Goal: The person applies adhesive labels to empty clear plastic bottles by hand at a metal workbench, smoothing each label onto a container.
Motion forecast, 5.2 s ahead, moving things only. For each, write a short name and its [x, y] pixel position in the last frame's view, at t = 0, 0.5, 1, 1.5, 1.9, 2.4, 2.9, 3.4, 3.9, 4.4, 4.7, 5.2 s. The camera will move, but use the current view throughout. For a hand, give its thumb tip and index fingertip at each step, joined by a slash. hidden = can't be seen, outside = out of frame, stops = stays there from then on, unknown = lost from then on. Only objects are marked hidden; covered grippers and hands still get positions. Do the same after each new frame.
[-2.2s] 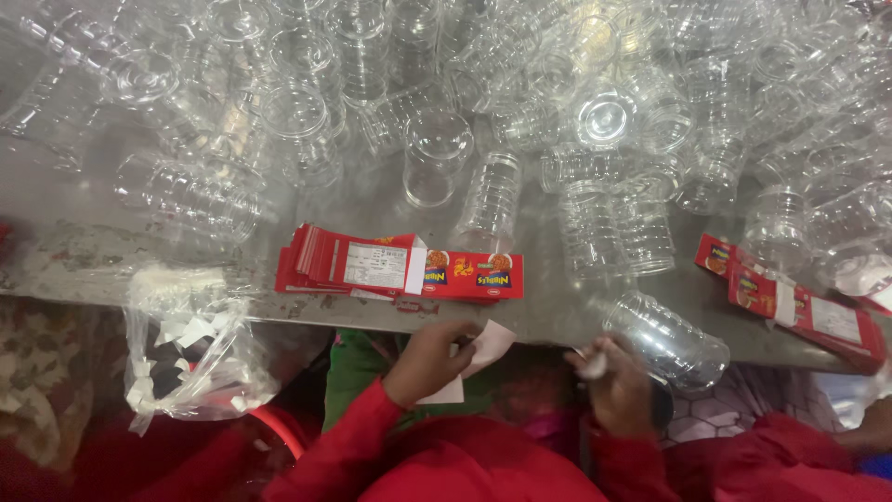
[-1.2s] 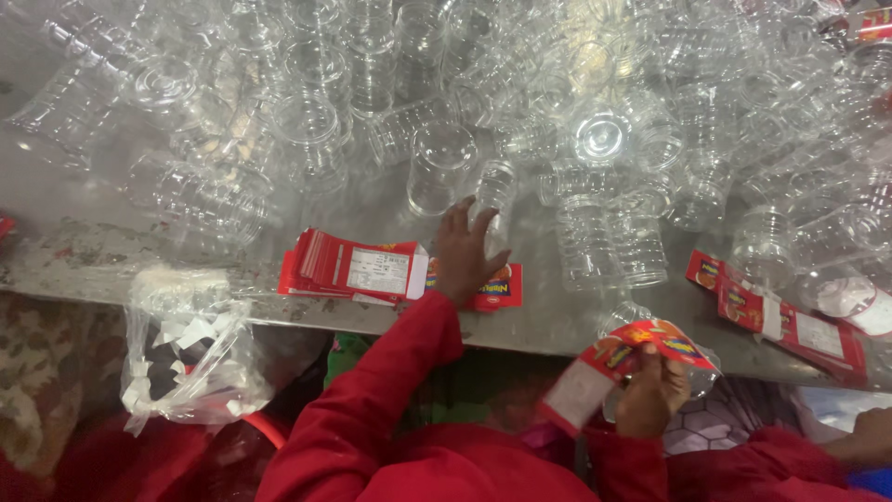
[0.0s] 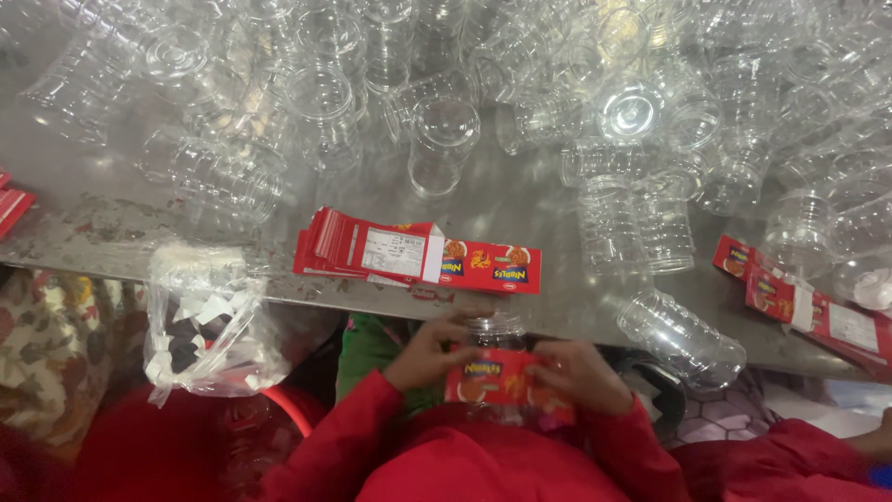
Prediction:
clear plastic bottle: [495, 365] [519, 357] [504, 279] [517, 327] [397, 336] hidden hidden hidden hidden hidden hidden hidden
red adhesive label: [507, 379] [520, 354] [508, 325] [518, 327] [414, 343] hidden hidden hidden hidden hidden hidden hidden
red adhesive label: [446, 259] [446, 259] [446, 259] [446, 259] [446, 259] [446, 259] [449, 260] [572, 371] [541, 376] [535, 357] [535, 334] [518, 384]
left hand: [483, 361]/[487, 349] [488, 330]/[487, 303] [458, 301]/[464, 289] [495, 347]/[495, 306] [403, 334]/[382, 336] [472, 312]/[471, 289] [486, 283]/[478, 279] [554, 363]/[551, 362] [541, 359]/[549, 346] [525, 346]/[533, 335] [520, 324]/[515, 323] [503, 338]/[512, 342]
right hand: [534, 377]/[541, 371] [539, 329]/[542, 323] [532, 351]/[520, 335] [540, 336]/[541, 324] [552, 333]/[562, 306] [529, 350]/[535, 326] [531, 374]/[532, 350] [607, 350]/[603, 325] [551, 360]/[548, 336] [573, 338]/[565, 342] [563, 340]/[555, 345] [564, 350]/[553, 360]

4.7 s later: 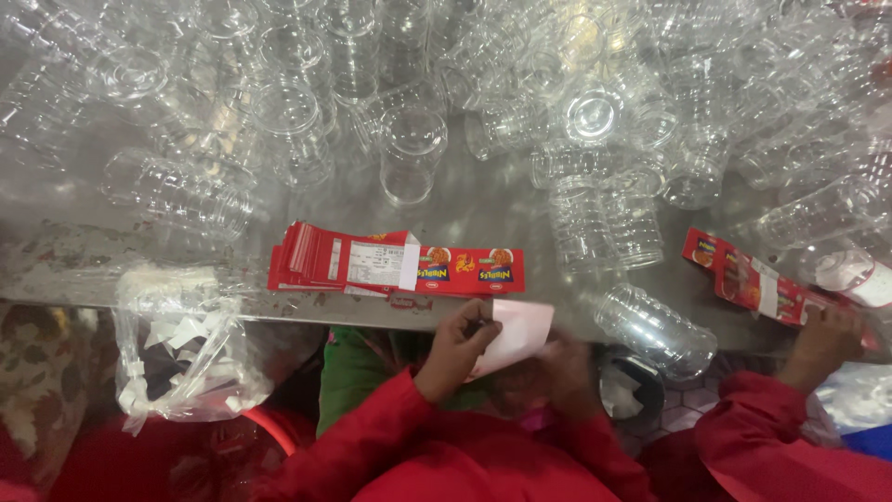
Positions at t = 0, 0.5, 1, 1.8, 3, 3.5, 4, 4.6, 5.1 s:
clear plastic bottle: [411, 155] [411, 155] [411, 155] [411, 155] [459, 276] [477, 371] [485, 360] [473, 271] [492, 315]
red adhesive label: [513, 335] [498, 385] [499, 380] [589, 428] [612, 353] [489, 388] [486, 354] [479, 316] [499, 332]
left hand: [499, 326]/[494, 325] [482, 341]/[491, 344] [499, 355]/[514, 342] [573, 406]/[596, 389] [439, 247]/[432, 250] [463, 362]/[453, 365] [472, 324]/[460, 298] [446, 302]/[435, 291] [482, 346]/[479, 304]
right hand: [543, 338]/[536, 344] [544, 348]/[534, 359] [524, 354]/[523, 345] [610, 368]/[609, 361] [636, 335]/[632, 333] [516, 382]/[531, 379] [510, 343]/[503, 327] [519, 364]/[513, 337] [528, 335]/[532, 324]

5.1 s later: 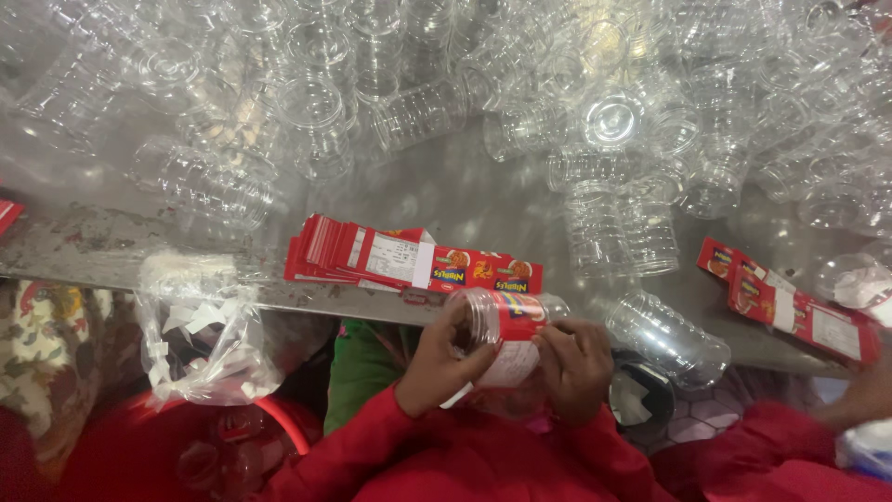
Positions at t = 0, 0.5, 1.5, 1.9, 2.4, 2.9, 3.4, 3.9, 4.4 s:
clear plastic bottle: [507, 318] [496, 297] hidden hidden hidden hidden hidden hidden hidden
red adhesive label: [513, 335] [505, 316] hidden hidden hidden hidden hidden hidden hidden
red adhesive label: [449, 266] [449, 266] [480, 361] [511, 382] [494, 379] [508, 363] [468, 345] [521, 376] [514, 363]
left hand: [494, 348]/[493, 305] [486, 331]/[468, 298] [477, 310]/[485, 307] [511, 374]/[500, 370] [493, 366]/[499, 348] [495, 364]/[501, 346] [426, 300]/[426, 287] [517, 372]/[516, 361] [503, 354]/[507, 333]
right hand: [540, 338]/[545, 328] [499, 365]/[494, 353] [514, 422]/[496, 416] [531, 355]/[521, 341] [545, 338]/[532, 343] [547, 332]/[544, 349] [507, 398]/[508, 396] [545, 351]/[545, 339] [608, 343]/[600, 339]

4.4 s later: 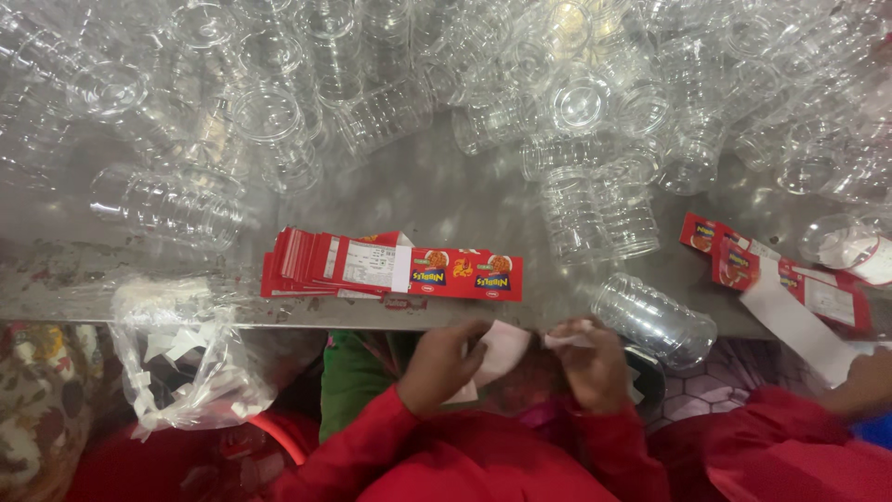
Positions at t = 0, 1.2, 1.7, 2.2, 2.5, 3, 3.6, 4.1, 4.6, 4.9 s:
clear plastic bottle: [654, 319] [635, 315] [463, 372] [470, 372] [483, 362] [487, 290] [487, 329] [314, 401] outside hidden
red adhesive label: [495, 356] [731, 367] [600, 362] [486, 373] [481, 359] [493, 324] [493, 331] [337, 413] outside hidden
left hand: [486, 347]/[488, 326] [598, 369]/[620, 342] [483, 319]/[476, 300] [451, 353]/[442, 351] [469, 335]/[459, 305] [437, 300]/[442, 300] [478, 349]/[474, 312] [347, 372]/[324, 375] [454, 312]/[446, 286] [459, 287]/[463, 277]
right hand: [588, 328]/[581, 325] [724, 379]/[724, 363] [617, 346]/[608, 343] [514, 352]/[516, 344] [503, 341]/[503, 323] [510, 346]/[500, 329] [507, 336]/[517, 331] [533, 339]/[539, 321] [513, 355]/[515, 333] [521, 365]/[521, 343]

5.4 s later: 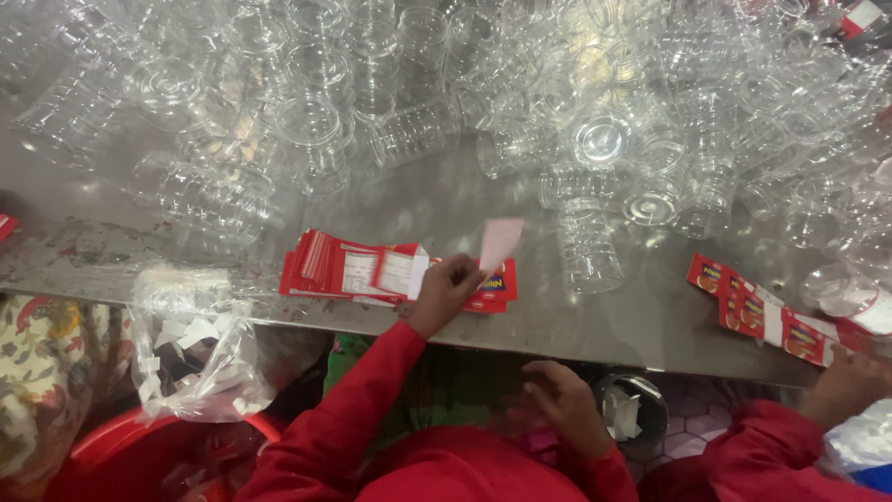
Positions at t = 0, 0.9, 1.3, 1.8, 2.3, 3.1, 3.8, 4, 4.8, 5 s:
red adhesive label: [453, 268] [511, 384] [503, 391] [497, 389] [507, 374] [491, 393] [510, 385] [507, 401] [516, 383] [510, 375]
left hand: [482, 282]/[476, 280] [512, 365]/[524, 355] [506, 365]/[521, 354] [505, 365]/[517, 353] [497, 370]/[512, 356] [456, 339]/[467, 337] [505, 368]/[513, 354] [510, 374]/[519, 361] [503, 371]/[514, 354] [496, 366]/[500, 354]
right hand: [531, 388]/[530, 369] [561, 341]/[548, 345] [532, 361]/[527, 350] [541, 356]/[536, 353] [556, 354]/[544, 354] [558, 364]/[550, 372] [540, 363]/[541, 347] [526, 370]/[526, 358] [572, 359]/[562, 354] [616, 379]/[611, 379]

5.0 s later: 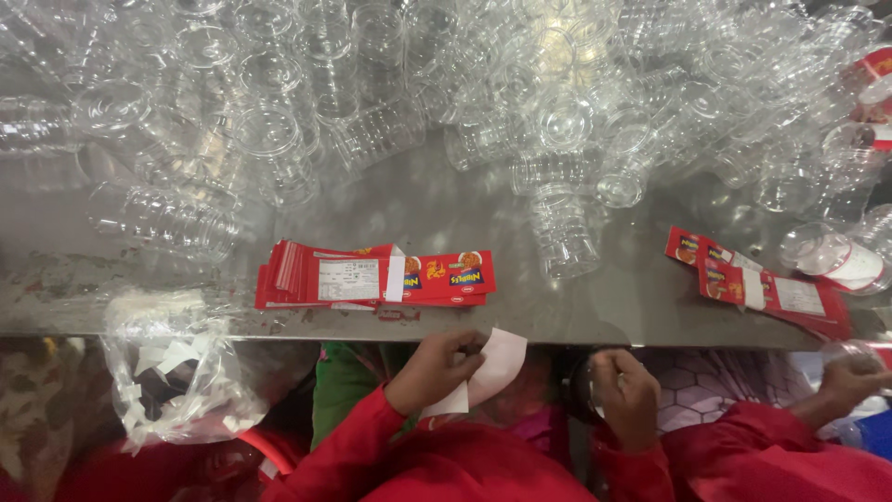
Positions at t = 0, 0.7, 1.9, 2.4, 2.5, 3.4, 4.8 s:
red adhesive label: [495, 367] [499, 337] [537, 385] hidden hidden hidden hidden
red adhesive label: [401, 276] [401, 276] [401, 276] [405, 277] [402, 275] [529, 372] [505, 388]
left hand: [481, 359]/[485, 346] [500, 333]/[493, 315] [499, 366]/[513, 359] [460, 302]/[462, 274] [453, 292]/[455, 282] [530, 372]/[524, 366] [510, 378]/[507, 370]
right hand: [603, 359]/[598, 359] [500, 373]/[492, 357] [568, 376]/[562, 361] [606, 381]/[602, 366] [604, 382]/[600, 367] [552, 351]/[544, 340] [522, 350]/[517, 358]

